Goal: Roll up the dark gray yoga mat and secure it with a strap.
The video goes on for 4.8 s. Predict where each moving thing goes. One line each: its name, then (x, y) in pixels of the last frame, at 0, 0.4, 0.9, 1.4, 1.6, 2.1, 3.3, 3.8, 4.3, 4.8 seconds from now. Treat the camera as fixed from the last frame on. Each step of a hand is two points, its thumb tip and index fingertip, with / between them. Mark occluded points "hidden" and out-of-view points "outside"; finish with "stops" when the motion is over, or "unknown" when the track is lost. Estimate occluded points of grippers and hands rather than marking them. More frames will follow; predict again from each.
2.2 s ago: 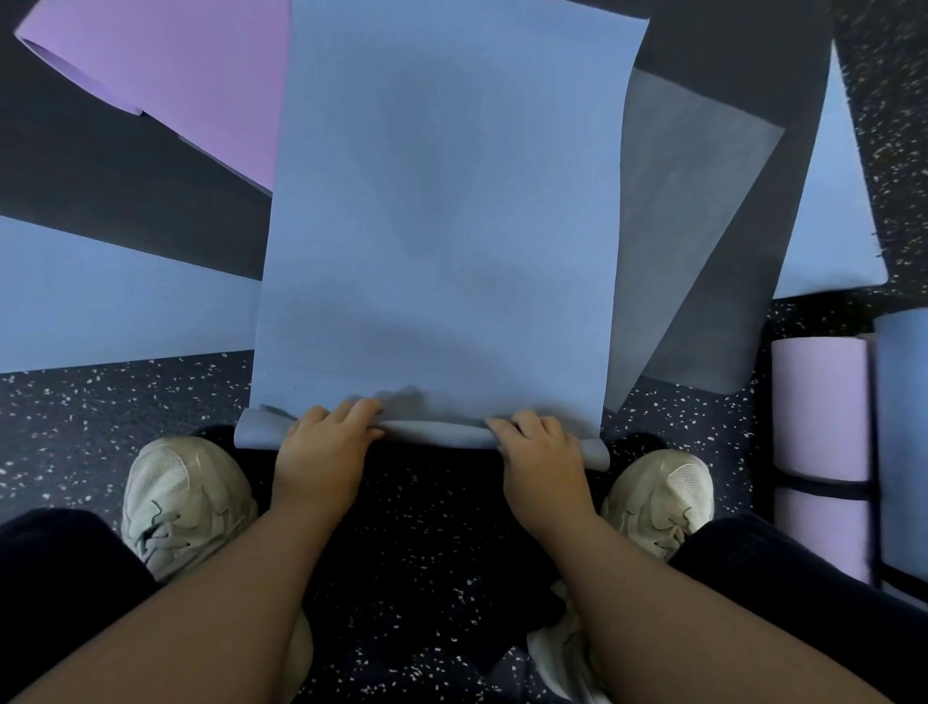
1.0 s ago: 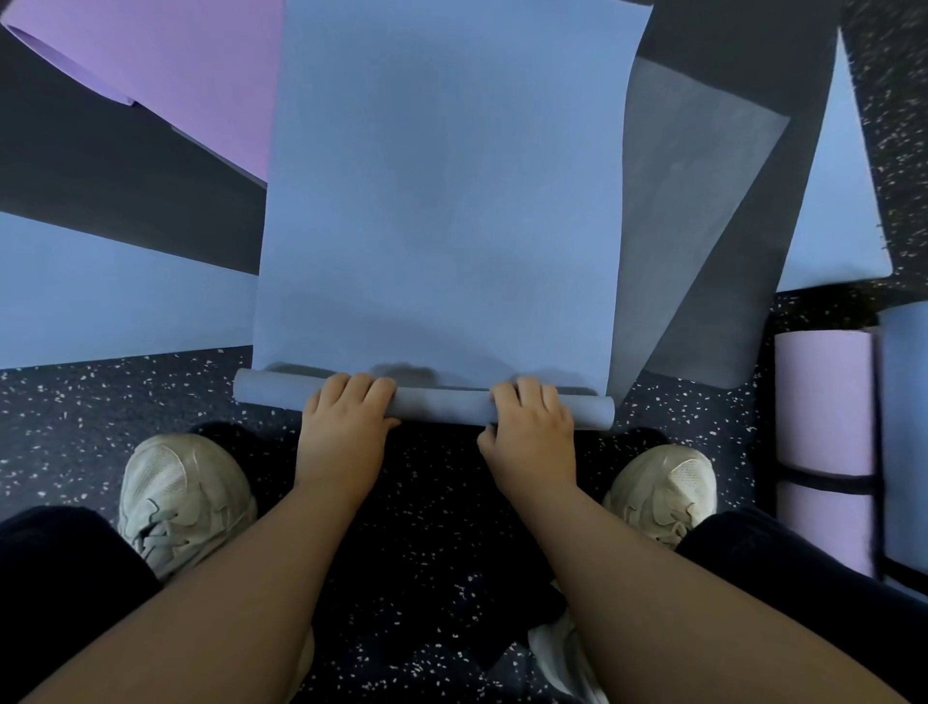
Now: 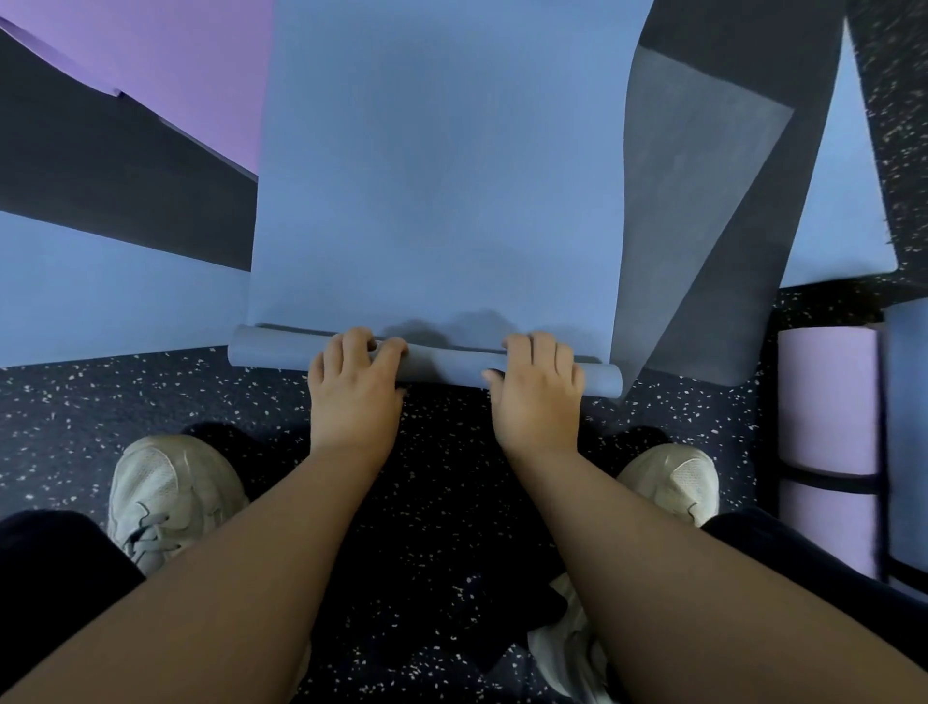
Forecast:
blue-gray yoga mat: (439, 206) (439, 203) (440, 197) (443, 206) (443, 235) (446, 273) (441, 257) (446, 238) (446, 232) (447, 224)
left hand: (390, 402)/(391, 357) (385, 365)/(398, 327) (382, 357)/(393, 331) (369, 382)/(383, 353) (378, 430)/(382, 401) (379, 462)/(372, 441) (378, 412)/(380, 387) (390, 421)/(392, 376) (400, 386)/(407, 309) (383, 395)/(405, 336)
right hand: (491, 384)/(509, 360) (503, 395)/(501, 353) (507, 382)/(504, 350) (497, 387)/(501, 362) (497, 432)/(507, 412) (505, 459)/(512, 452) (485, 457)/(494, 410) (498, 361)/(504, 352) (491, 411)/(500, 368) (498, 385)/(503, 324)

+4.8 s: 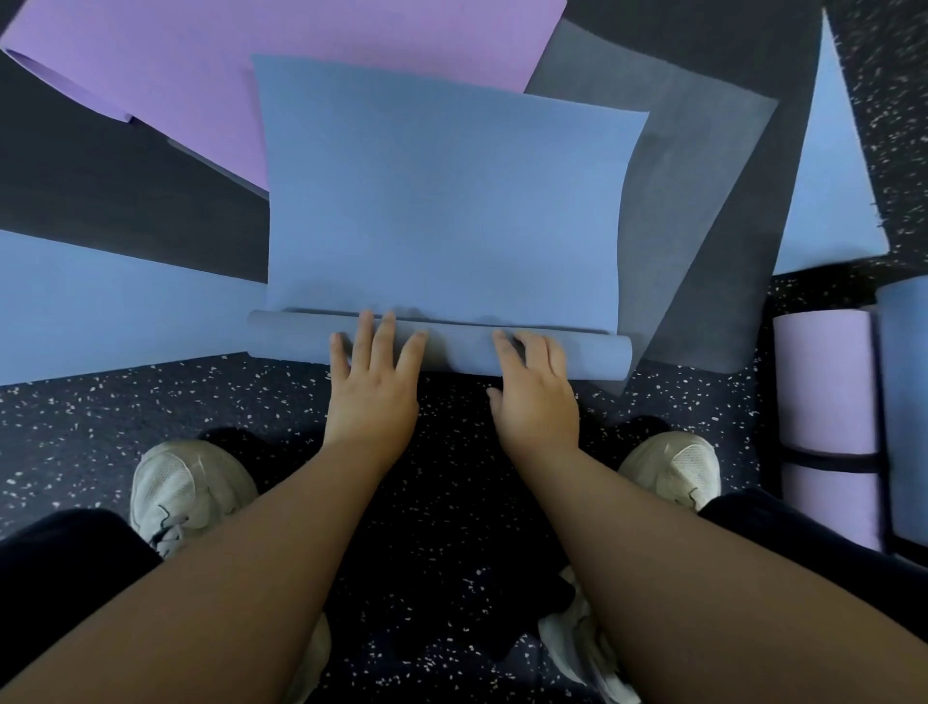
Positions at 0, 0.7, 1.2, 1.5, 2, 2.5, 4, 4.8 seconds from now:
blue-gray yoga mat: (444, 228) (444, 258) (436, 336) (435, 343) (435, 334) (435, 323) (436, 301) (432, 322)
left hand: (389, 395)/(407, 337) (378, 386)/(412, 333) (377, 479)/(391, 427) (387, 488)/(390, 444) (396, 455)/(391, 410) (397, 463)/(397, 397) (399, 380)/(420, 303) (376, 382)/(414, 324)
right hand: (499, 381)/(502, 322) (504, 399)/(508, 361) (512, 481)/(509, 447) (512, 482)/(512, 453) (500, 465)/(510, 430) (499, 382)/(505, 367) (511, 385)/(511, 341) (511, 385)/(512, 335)

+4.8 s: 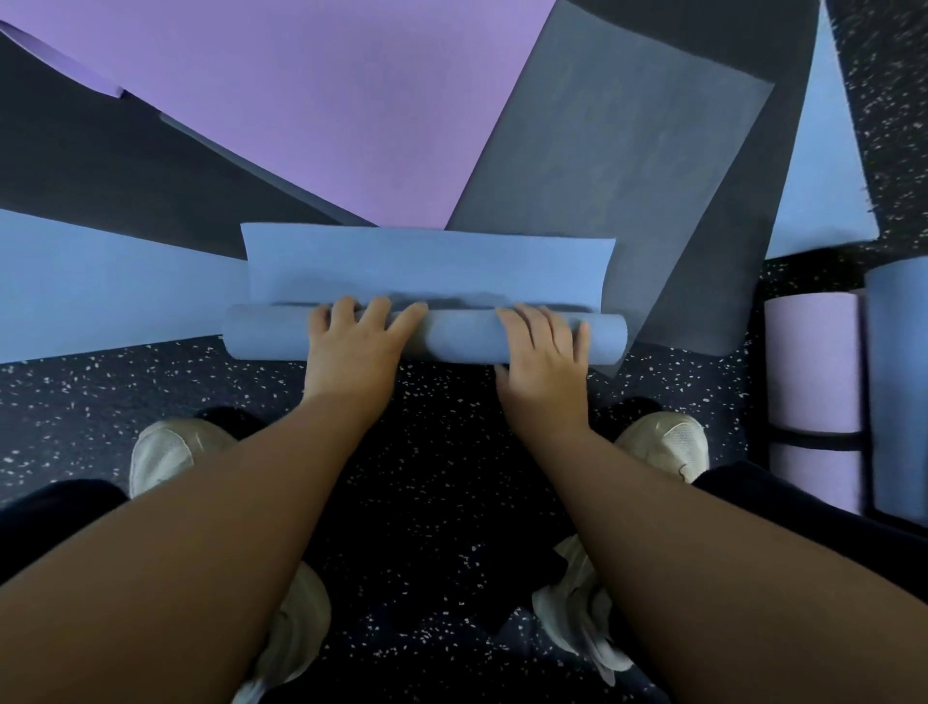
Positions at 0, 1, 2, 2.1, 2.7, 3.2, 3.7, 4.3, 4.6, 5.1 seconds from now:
blue-gray yoga mat: (428, 302) (430, 362) (434, 337) (436, 341) (434, 352) (436, 353) (443, 336) (488, 167) hidden hidden
black elastic strap: hidden hidden hidden hidden (515, 582) (523, 505) (548, 383) hidden hidden hidden
left hand: (371, 362)/(410, 304) (432, 409)/(417, 319) (441, 365)/(424, 273) (443, 367)/(435, 289) (434, 368)/(440, 301) (435, 370)/(439, 304) (419, 361)/(449, 282) (395, 347)/(318, 52) unknown
right hand: (506, 365)/(507, 316) (502, 420)/(504, 374) (503, 324)/(493, 311) (501, 332)/(492, 324) (499, 538)/(494, 479) (524, 464)/(517, 453) (571, 371)/(561, 348) outside unknown

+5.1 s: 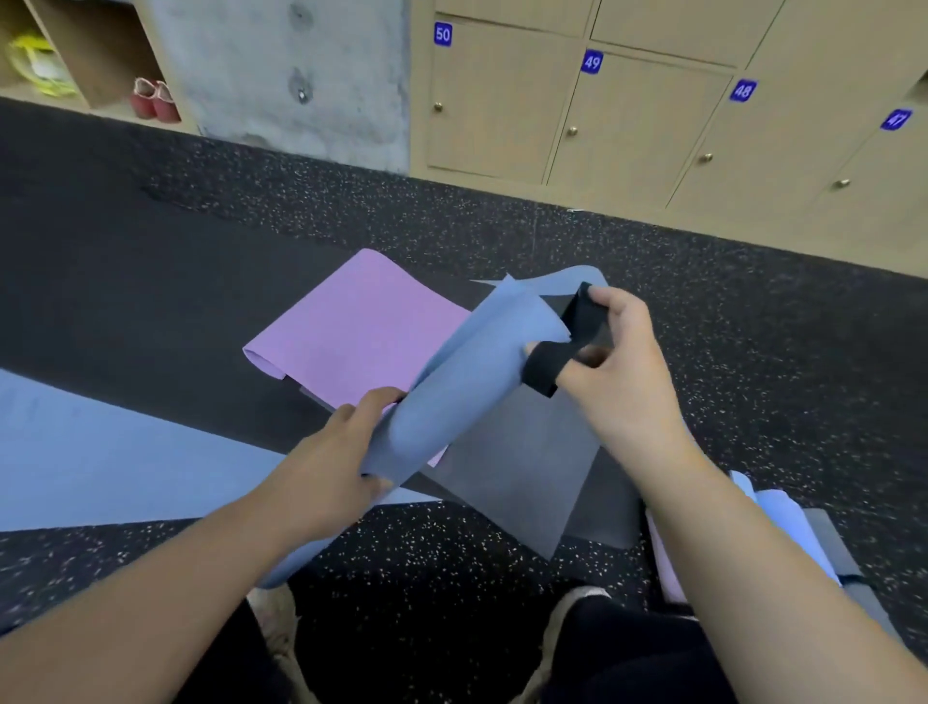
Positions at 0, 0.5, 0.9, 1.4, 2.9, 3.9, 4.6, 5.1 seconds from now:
blue-gray yoga mat: (432, 406) (434, 399) (427, 419) (409, 487) (456, 427) (488, 416) (875, 498) outside
black elastic strap: (563, 345) (539, 357) (509, 379) (461, 422) (424, 444) (493, 526) outside outside
left hand: (392, 471)/(404, 390) (368, 461)/(390, 390) (347, 466)/(386, 400) (449, 395)/(455, 398) (455, 474)/(433, 387) (492, 469)/(486, 357) outside/(831, 360) outside
right hand: (527, 342)/(579, 282) (498, 386)/(542, 295) (482, 418)/(502, 317) (454, 432)/(438, 374) (454, 437)/(442, 362) (484, 456)/(523, 369) (831, 594)/(918, 438) (861, 685)/outside

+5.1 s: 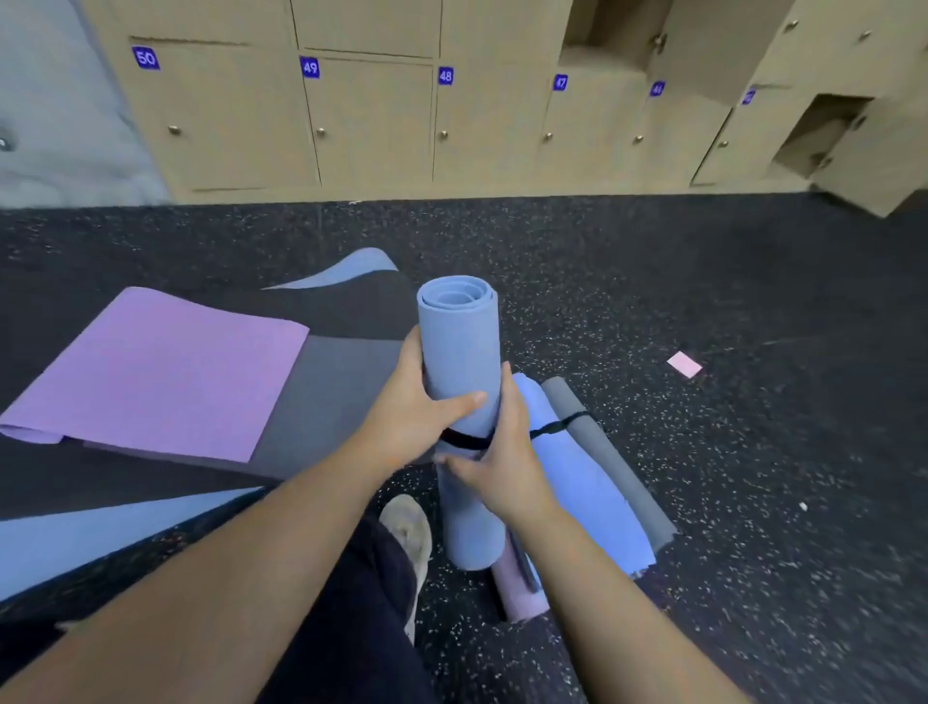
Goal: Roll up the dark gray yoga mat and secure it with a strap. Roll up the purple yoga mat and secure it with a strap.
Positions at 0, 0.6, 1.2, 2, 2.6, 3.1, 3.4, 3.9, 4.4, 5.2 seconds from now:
blue-gray yoga mat: (467, 406) (474, 439) (506, 442) (534, 460) (584, 425) (608, 439) (599, 445) (604, 445) (604, 446) (625, 438)
black elastic strap: (465, 438) (479, 463) (514, 452) (528, 438) (571, 390) (587, 408) (584, 419) (586, 417) (587, 416) (595, 420)
left hand: (479, 398)/(446, 327) (496, 403)/(454, 323) (497, 403)/(461, 333) (509, 433)/(488, 389) (534, 445)/(517, 405) (545, 454)/(533, 419) (546, 455)/(533, 422) (543, 453)/(531, 420) (544, 451)/(533, 420) (444, 422)/(434, 382)
right hand: (432, 453)/(495, 366) (460, 454)/(513, 389) (500, 478)/(537, 434) (538, 494)/(565, 451) (587, 458)/(621, 420) (616, 464)/(633, 426) (610, 471)/(626, 441) (618, 474)/(632, 445) (618, 473)/(633, 445) (520, 423)/(542, 384)

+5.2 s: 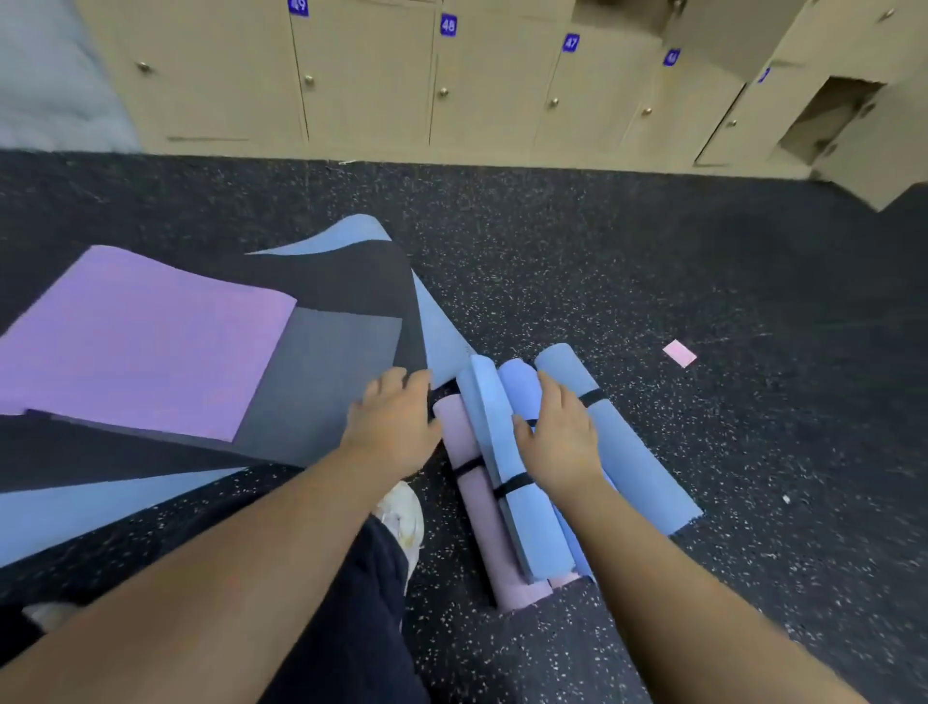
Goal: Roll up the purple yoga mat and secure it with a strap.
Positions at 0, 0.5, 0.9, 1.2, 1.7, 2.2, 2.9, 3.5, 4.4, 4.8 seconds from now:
purple yoga mat: (145, 345) (145, 345) (145, 345) (145, 345) (145, 345) (134, 357) (158, 355) (188, 329) (153, 313) (136, 276)
left hand: (438, 412)/(427, 367) (216, 386)/(194, 334) (152, 365)/(124, 328) (154, 388)/(146, 355) (202, 440)/(233, 407) (202, 454)/(229, 424) (176, 419)/(218, 376) (32, 433)/(112, 347) unknown
right hand: (518, 413)/(543, 371) (302, 317)/(330, 264) (241, 358)/(276, 319) (254, 363)/(274, 334) (269, 390)/(263, 365) (262, 406)/(256, 384) (244, 381)/(251, 364) (149, 317)/(156, 337) (25, 324)/outside outside

